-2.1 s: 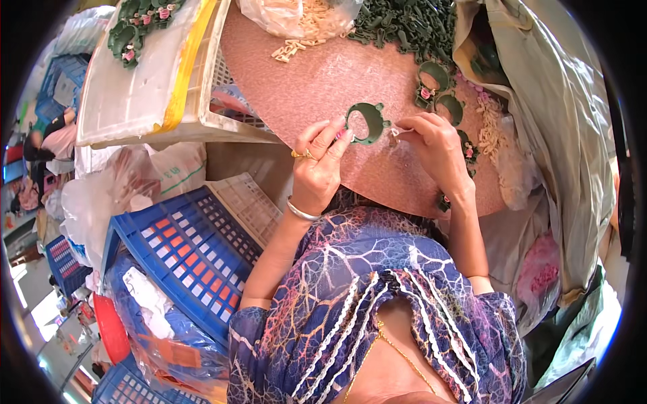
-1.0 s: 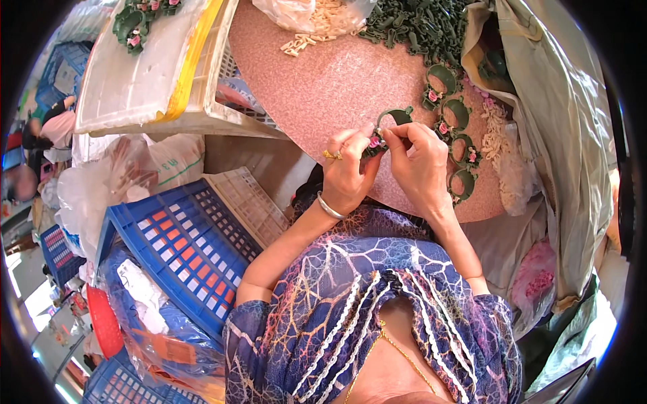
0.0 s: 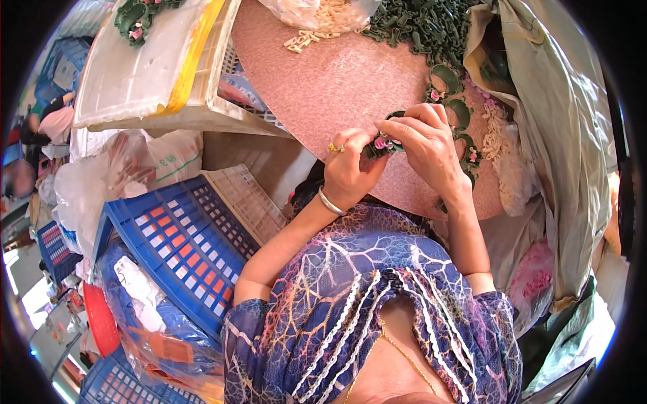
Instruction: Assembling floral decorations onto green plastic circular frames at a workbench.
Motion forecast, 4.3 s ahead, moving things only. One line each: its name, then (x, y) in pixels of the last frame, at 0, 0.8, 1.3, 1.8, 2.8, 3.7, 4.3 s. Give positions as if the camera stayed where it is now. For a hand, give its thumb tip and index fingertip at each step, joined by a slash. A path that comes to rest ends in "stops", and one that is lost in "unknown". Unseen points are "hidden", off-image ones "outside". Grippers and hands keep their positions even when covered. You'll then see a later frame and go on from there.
green plastic ring frame with pink flower: (390, 134) (389, 134) (387, 126) (336, 131) (351, 162) (376, 129) (379, 122)
left hand: (385, 151)/(372, 132) (383, 154)/(376, 143) (381, 149)/(375, 126) (313, 143)/(324, 142) (344, 168)/(329, 169) (373, 143)/(362, 128) (377, 137)/(364, 120)
right hand: (397, 139)/(381, 118) (391, 138)/(387, 114) (424, 125)/(427, 106) (422, 132)/(425, 119) (351, 155)/(348, 139) (432, 64)/(434, 63) (415, 145)/(421, 139)

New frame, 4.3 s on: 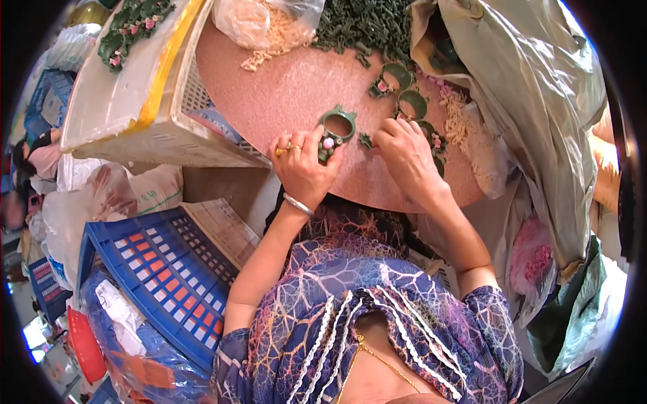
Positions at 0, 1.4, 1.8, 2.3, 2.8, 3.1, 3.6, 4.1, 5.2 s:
small dark green plastic piece: (366, 140) (361, 145) (353, 145) (348, 147) (352, 135) (351, 137) (353, 136) (354, 136) hidden
small dark green plastic piece: (363, 61) (363, 61) (363, 61) (363, 61) (362, 59) (345, 86) (331, 130) (331, 131) hidden
right hand: (376, 147)/(380, 140) (365, 146)/(357, 132) (361, 143)/(358, 137) (354, 141)/(360, 134) (363, 61)/(370, 51) (349, 89)/(342, 81) (344, 125)/(337, 120) (338, 125)/(329, 111) (365, 47)/(369, 27)

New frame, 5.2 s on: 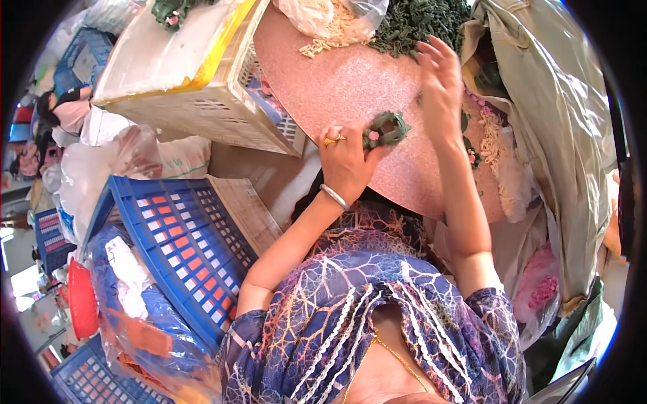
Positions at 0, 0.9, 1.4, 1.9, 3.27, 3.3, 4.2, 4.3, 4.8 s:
green plastic ring frame with pink flower: (386, 129) (171, 16) (183, 10) stops
green plastic ring frame with pink flower: (459, 198) (459, 198) (459, 198) (395, 154) (401, 130) (402, 130) (408, 137) stops
small cream plastic piece: hidden hidden hidden hidden (388, 93) (391, 92) (403, 139) stops
left hand: (383, 146)/(365, 125) (164, 22)/(175, 29) (198, 23)/(187, 26) (387, 194)/(387, 162) (394, 154)/(383, 130) (395, 155)/(385, 130) (395, 162)/(389, 137) stops
right hand: (422, 56)/(428, 38) (532, 140)/(531, 127) (511, 208)/(514, 196) (411, 152)/(422, 136) (398, 91)/(395, 85) (401, 92)/(398, 86) (413, 140)/(415, 138) (411, 139)/(413, 138) (407, 138)/(410, 138)

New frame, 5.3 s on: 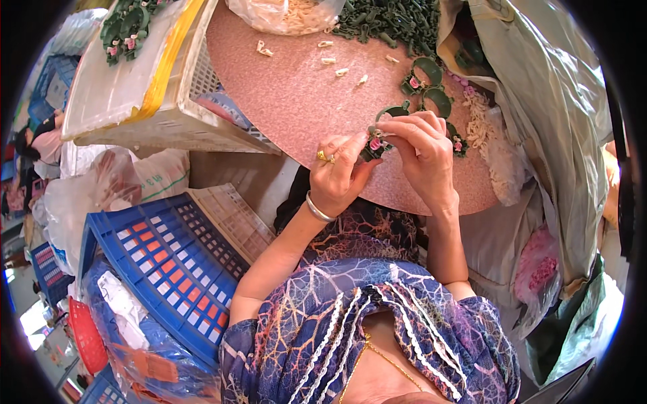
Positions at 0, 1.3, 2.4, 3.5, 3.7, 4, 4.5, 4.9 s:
green plastic ring frame with pink flower: (388, 127) (390, 134) (378, 121) (338, 177) (342, 173) (354, 154) (363, 143) (362, 141)
left hand: (376, 159)/(367, 135) (379, 165)/(368, 136) (367, 156)/(373, 135) (327, 180)/(329, 183) (352, 195)/(321, 168) (358, 168)/(345, 144) stops
right hand: (394, 133)/(385, 124) (394, 140)/(390, 136) (419, 138)/(420, 124) (329, 151)/(326, 137) (327, 150)/(320, 116) (352, 126)/(348, 105) (471, 109)/(472, 102) (452, 82)/(447, 71)

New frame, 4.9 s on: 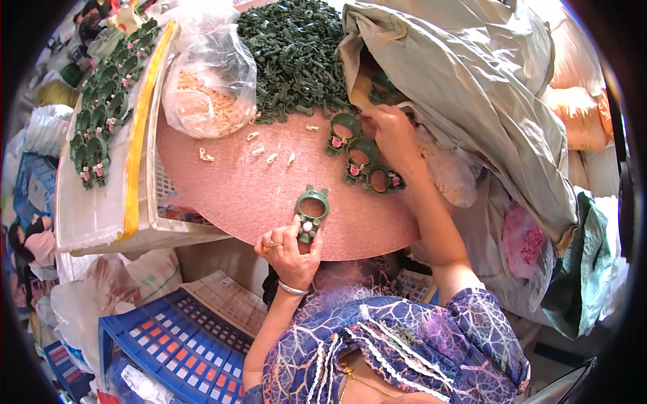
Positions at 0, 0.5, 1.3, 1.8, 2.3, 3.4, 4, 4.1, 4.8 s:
small dark green plastic piece: hidden hidden (338, 197) (329, 219) (323, 221) (329, 212) stops
small dark green plastic piece: hidden hidden hidden hidden hidden (321, 183) (313, 209) stops
right hand: (374, 122)/(365, 114) (312, 117)/(309, 110) (338, 203)/(337, 194) (337, 218)/(334, 214) (328, 209)/(327, 203) (320, 185)/(316, 178) (322, 204)/(317, 199) stops

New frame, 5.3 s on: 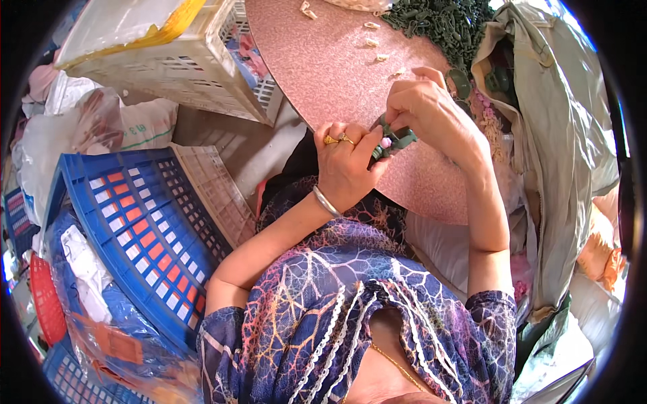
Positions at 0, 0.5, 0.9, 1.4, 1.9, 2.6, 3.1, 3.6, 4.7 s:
green plastic ring frame with pink flower: (393, 134) (377, 148) (396, 112) outside outside stops
green plastic ring frame with pink flower: (458, 84) (458, 84) (458, 84) (458, 84) (458, 84) (458, 84) (450, 83) (417, 104) (410, 114)
left hand: (382, 157)/(381, 132) (376, 151)/(377, 128) (368, 120)/(359, 105) outside outside (354, 113)/(358, 92) (362, 114)/(362, 96) (398, 133)/(385, 101) (395, 139)/(387, 108)
right hand: (398, 121)/(394, 113) (388, 85)/(371, 53) (451, 114)/(469, 95) (424, 127)/(426, 113) (413, 130)/(414, 117) (495, 134)/(499, 127) (452, 82)/(459, 76) (428, 70)/(431, 65) (395, 71)/(396, 63)

